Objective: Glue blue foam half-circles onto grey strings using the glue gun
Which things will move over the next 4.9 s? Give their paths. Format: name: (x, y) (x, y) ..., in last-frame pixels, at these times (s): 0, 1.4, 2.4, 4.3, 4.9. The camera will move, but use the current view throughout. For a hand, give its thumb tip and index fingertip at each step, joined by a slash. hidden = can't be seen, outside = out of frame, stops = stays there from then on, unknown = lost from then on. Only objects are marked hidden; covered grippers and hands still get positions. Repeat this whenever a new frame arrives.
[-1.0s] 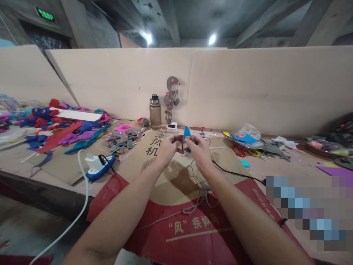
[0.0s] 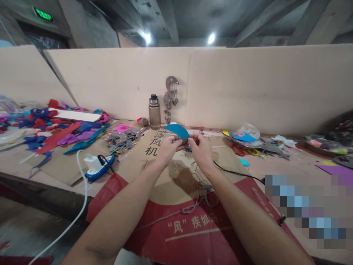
blue and grey foam half-circle: (178, 132) (164, 124) (165, 125) (171, 128) (177, 131)
blue hot glue gun: (188, 149) (203, 127) (188, 136) (195, 149) hidden
left hand: (184, 140)/(182, 141) (171, 131)/(169, 133) (170, 132)/(170, 135) (174, 134)/(174, 137) (179, 138)/(178, 140)
right hand: (190, 138)/(189, 138) (198, 139)/(199, 133) (185, 145)/(185, 144) (194, 146)/(200, 149) (185, 138)/(185, 140)

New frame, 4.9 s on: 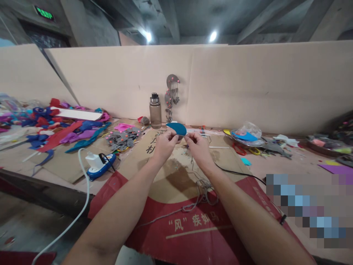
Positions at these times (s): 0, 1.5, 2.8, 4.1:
blue and grey foam half-circle: (178, 130) (187, 130) (177, 125) (173, 131)
blue hot glue gun: hidden hidden (195, 148) (193, 133)
left hand: (180, 136)/(179, 139) (188, 143)/(187, 139) (169, 131)/(170, 132) (170, 135)/(171, 136)
right hand: (186, 137)/(186, 139) (186, 139)/(185, 141) (198, 145)/(197, 150) (189, 142)/(188, 139)

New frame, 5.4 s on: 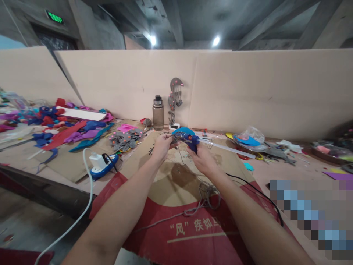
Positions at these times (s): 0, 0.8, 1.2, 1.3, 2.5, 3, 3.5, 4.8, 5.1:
blue and grey foam half-circle: (183, 132) (179, 130) (176, 128) (175, 128) (187, 132) (184, 132) (191, 134) stops
blue hot glue gun: (191, 141) (192, 139) (195, 138) (198, 138) (211, 157) stops
left hand: (176, 137)/(175, 139) (173, 133)/(173, 135) (170, 132)/(169, 134) (169, 132)/(168, 134) (178, 137)/(179, 136) (176, 135)/(177, 135) (181, 138)/(182, 138) stops
right hand: (189, 147)/(186, 142) (190, 147)/(189, 143) (192, 146)/(191, 142) (194, 147)/(193, 146) (184, 143)/(185, 142) (187, 148)/(185, 150) (184, 141)/(189, 141) (189, 140)/(188, 141) (189, 140)/(189, 141)

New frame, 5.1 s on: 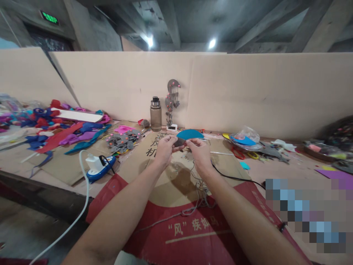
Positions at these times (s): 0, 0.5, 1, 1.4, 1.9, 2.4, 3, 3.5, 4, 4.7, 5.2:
blue and grey foam half-circle: (189, 135) (189, 136) (190, 136) (189, 136) (180, 140) (175, 136) (176, 134) (169, 129) stops
blue hot glue gun: (208, 157) (208, 157) (208, 157) (208, 157) (208, 157) hidden hidden (200, 152) (204, 140) (190, 137) (189, 138)
left hand: (179, 137)/(178, 140) (180, 137)/(180, 140) (179, 137)/(179, 139) (182, 140)/(180, 141) (185, 149)/(187, 151) (182, 143)/(181, 143) (182, 139)/(179, 142) (175, 134)/(173, 138) (175, 135)/(171, 139) (172, 136)/(171, 140) (172, 136)/(171, 139)
right hand: (186, 140)/(186, 141) (186, 141)/(186, 142) (187, 141)/(187, 143) (186, 142)/(185, 144) (185, 146)/(184, 147) (188, 146)/(187, 146) (189, 145)/(188, 146) (201, 155)/(204, 157) (201, 147)/(200, 146) (187, 146)/(186, 142) (187, 146)/(186, 141)

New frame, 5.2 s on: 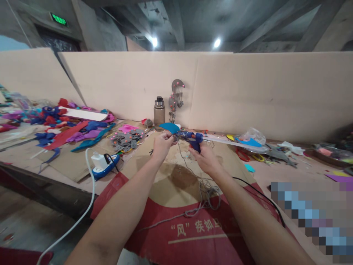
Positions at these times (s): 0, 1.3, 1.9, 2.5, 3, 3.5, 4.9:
blue and grey foam half-circle: (170, 129) (169, 128) (168, 130) (166, 130) (166, 130) (168, 130) (181, 133)
blue hot glue gun: (194, 138) (203, 137) (204, 137) (197, 137) (197, 137) hidden (193, 151)
left hand: (176, 136)/(175, 139) (175, 133)/(173, 137) (173, 136)/(171, 138) (173, 135)/(169, 139) (173, 135)/(170, 139) (174, 135)/(171, 139) (185, 139)/(183, 140)
right hand: (191, 147)/(189, 141) (198, 144)/(198, 142) (200, 144)/(200, 142) (193, 145)/(192, 141) (193, 145)/(192, 139) unknown

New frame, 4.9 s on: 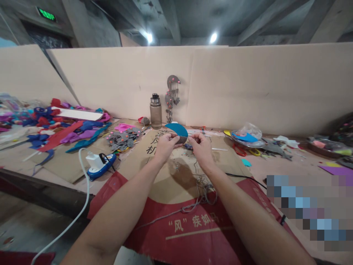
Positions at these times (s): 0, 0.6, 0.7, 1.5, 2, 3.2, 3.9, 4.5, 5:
blue and grey foam half-circle: (177, 130) (178, 131) (179, 130) (190, 133) (192, 133) (194, 134) (181, 131) stops
left hand: (181, 136)/(179, 137) (182, 136)/(180, 139) (182, 137)/(180, 139) (185, 142)/(186, 141) (183, 138)/(183, 139) (185, 138)/(181, 138) (185, 141)/(184, 140) (185, 140)/(184, 139) (185, 138)/(182, 142)

